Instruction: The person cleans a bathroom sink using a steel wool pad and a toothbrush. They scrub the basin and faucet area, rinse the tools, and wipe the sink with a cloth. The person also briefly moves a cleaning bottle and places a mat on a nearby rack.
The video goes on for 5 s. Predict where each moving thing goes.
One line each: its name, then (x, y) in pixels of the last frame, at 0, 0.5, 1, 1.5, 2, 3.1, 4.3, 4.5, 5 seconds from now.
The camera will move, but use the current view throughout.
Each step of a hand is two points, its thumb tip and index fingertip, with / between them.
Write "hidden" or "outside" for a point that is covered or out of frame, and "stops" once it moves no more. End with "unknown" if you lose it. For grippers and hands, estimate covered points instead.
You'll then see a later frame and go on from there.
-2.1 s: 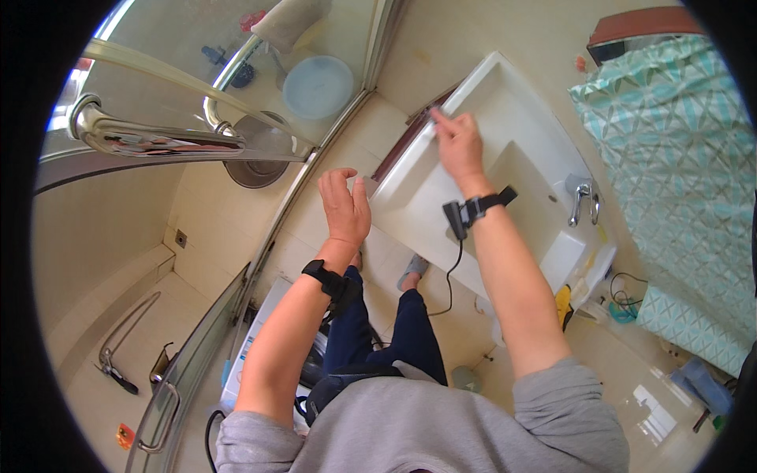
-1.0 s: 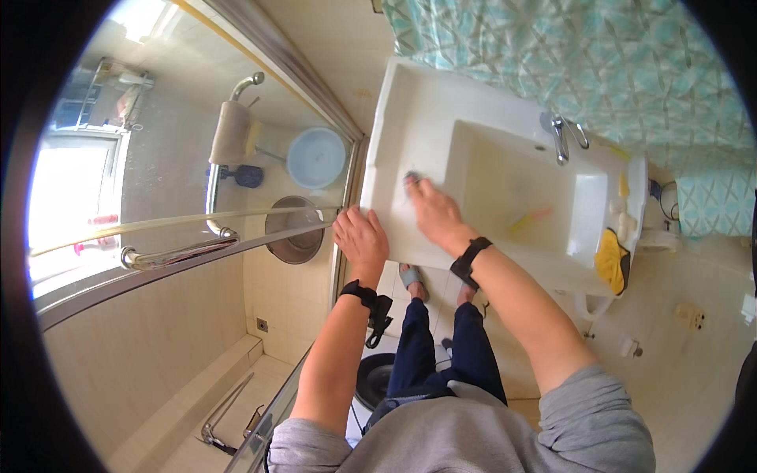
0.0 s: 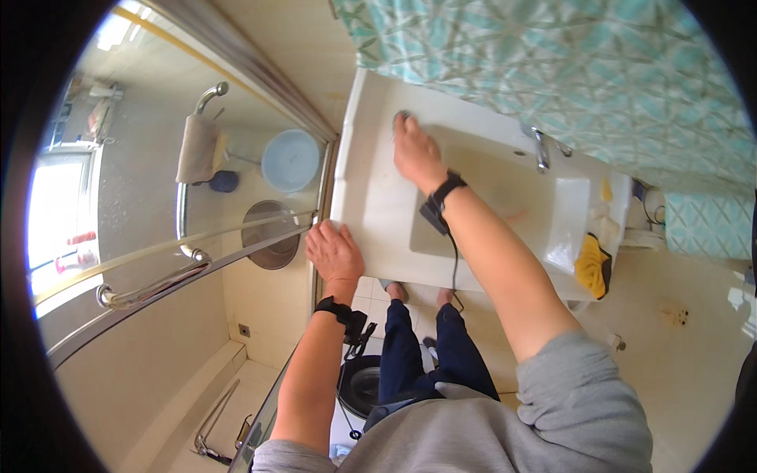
gray steel wool pad: (402, 118) (412, 105) (473, 187) (431, 144) (496, 149) (498, 172) (445, 242) (502, 257) (554, 266)
left hand: (343, 227)/(330, 222) (342, 227)/(328, 221) (341, 228)/(327, 222) (341, 227)/(327, 222) (341, 228)/(327, 223) (343, 227)/(330, 222) (336, 221)/(322, 214) (333, 222)/(317, 206) (384, 234)/(367, 215)
right hand: (398, 141)/(401, 122) (413, 122)/(414, 111) (460, 198)/(462, 195) (410, 160)/(427, 145) (482, 140)/(510, 143) (491, 183)/(495, 164) (414, 281)/(437, 248) (471, 297)/(493, 266) (534, 297)/(548, 272)

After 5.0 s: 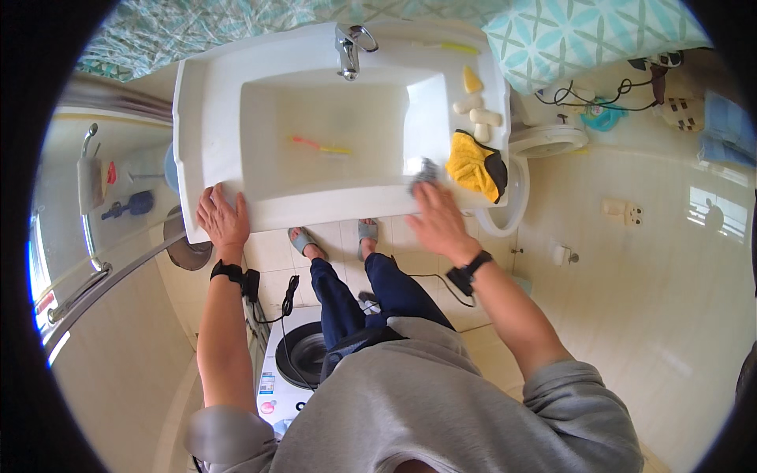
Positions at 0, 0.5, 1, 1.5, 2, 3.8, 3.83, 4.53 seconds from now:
gray steel wool pad: (423, 176) (403, 161) (262, 190) (229, 149) (216, 152) (252, 53) (232, 58) (390, 113)
left hand: (237, 195)/(218, 183) (234, 196)/(219, 185) (237, 201)/(226, 186) (203, 200)/(191, 190) (204, 207)/(194, 194) stops
right hand: (408, 216)/(419, 185) (388, 178)/(399, 177) (274, 225)/(264, 197) (242, 197)/(232, 160) (222, 198)/(215, 162) (217, 69)/(248, 44) (211, 75)/(236, 50) (371, 132)/(378, 113)

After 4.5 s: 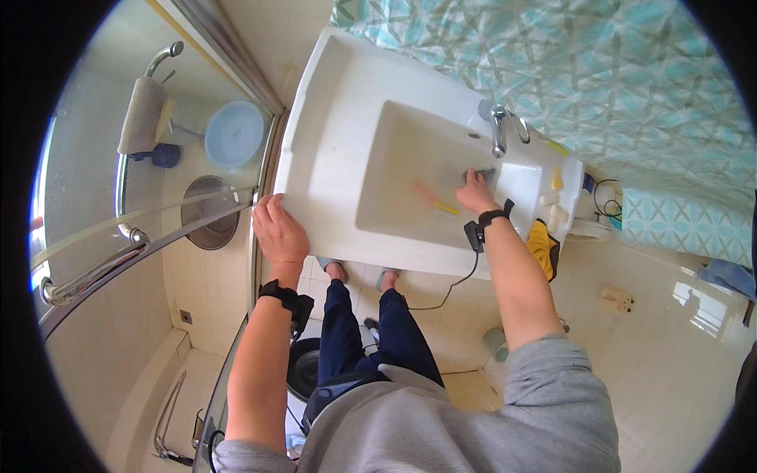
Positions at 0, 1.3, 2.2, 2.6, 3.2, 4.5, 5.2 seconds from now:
gray steel wool pad: (478, 177) (372, 55) (456, 63) (455, 64) (457, 64) (341, 74) (327, 179)
left hand: (281, 210)/(279, 195) (289, 210)/(284, 194) (296, 213)/(291, 196) (297, 214)/(291, 196) (292, 212)/(287, 194) (294, 213)/(289, 196) (284, 205)/(276, 187)
right hand: (457, 189)/(465, 172) (349, 66)/(368, 52) (447, 60)/(452, 59) (452, 65)/(453, 59) (448, 73)/(448, 62) (345, 73)/(335, 56) (333, 187)/(318, 170)

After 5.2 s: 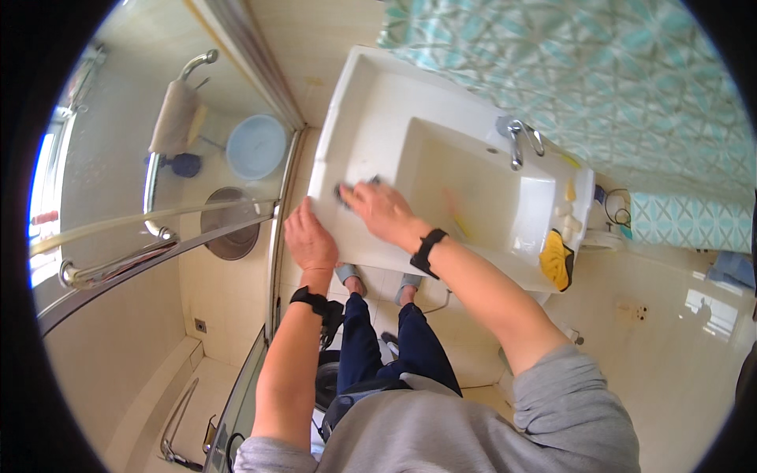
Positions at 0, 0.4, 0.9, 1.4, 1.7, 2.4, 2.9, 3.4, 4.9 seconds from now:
gray steel wool pad: (356, 190) (438, 169) (439, 128) (353, 120) (340, 171) (348, 168) (335, 172) (383, 237) (410, 118)
left hand: (313, 214)/(307, 196) (317, 213)/(302, 195) (317, 213)/(304, 197) (313, 218)/(307, 198) (305, 226)/(304, 208) (294, 241)/(294, 229) (288, 241)/(290, 232) (284, 236)/(290, 225) (330, 223)/(326, 202)
right hand: (362, 198)/(347, 181) (439, 172)/(437, 161) (438, 136)/(436, 125) (343, 154)/(344, 122) (332, 205)/(328, 170) (327, 198)/(336, 160) (313, 219)/(314, 180) (363, 277)/(369, 239) (386, 147)/(401, 117)

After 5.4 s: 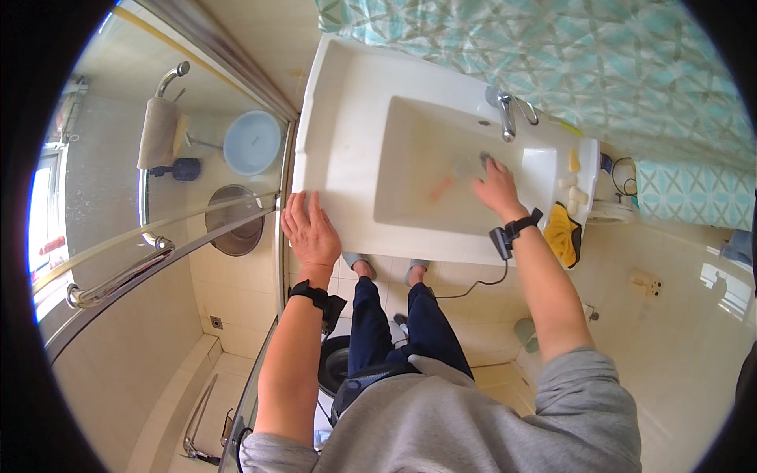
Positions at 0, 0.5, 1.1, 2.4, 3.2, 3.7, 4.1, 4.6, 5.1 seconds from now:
gray steel wool pad: (487, 162) (488, 203) stops
right hand: (477, 177)/(485, 159) (442, 187)/(446, 183) (451, 184)/(463, 176) (460, 181)/(458, 168) (508, 243)/(515, 226) (489, 250)/(505, 230) (484, 250)/(499, 232) (487, 256)/(501, 238) (490, 256)/(505, 238)

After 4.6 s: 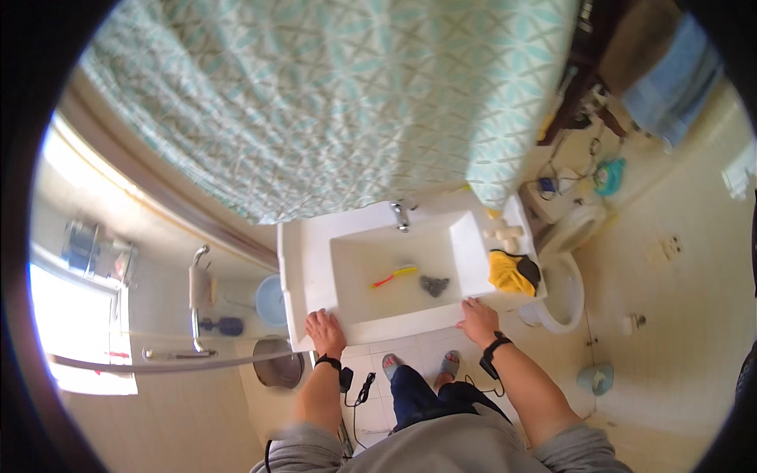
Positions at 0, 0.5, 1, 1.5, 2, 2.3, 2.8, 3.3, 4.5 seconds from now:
right hand: (458, 325)/(465, 305) (459, 324)/(467, 304) (461, 324)/(469, 303) (437, 300)/(441, 281) (407, 307)/(407, 288) (438, 310)/(441, 292) (459, 323)/(463, 299) stops

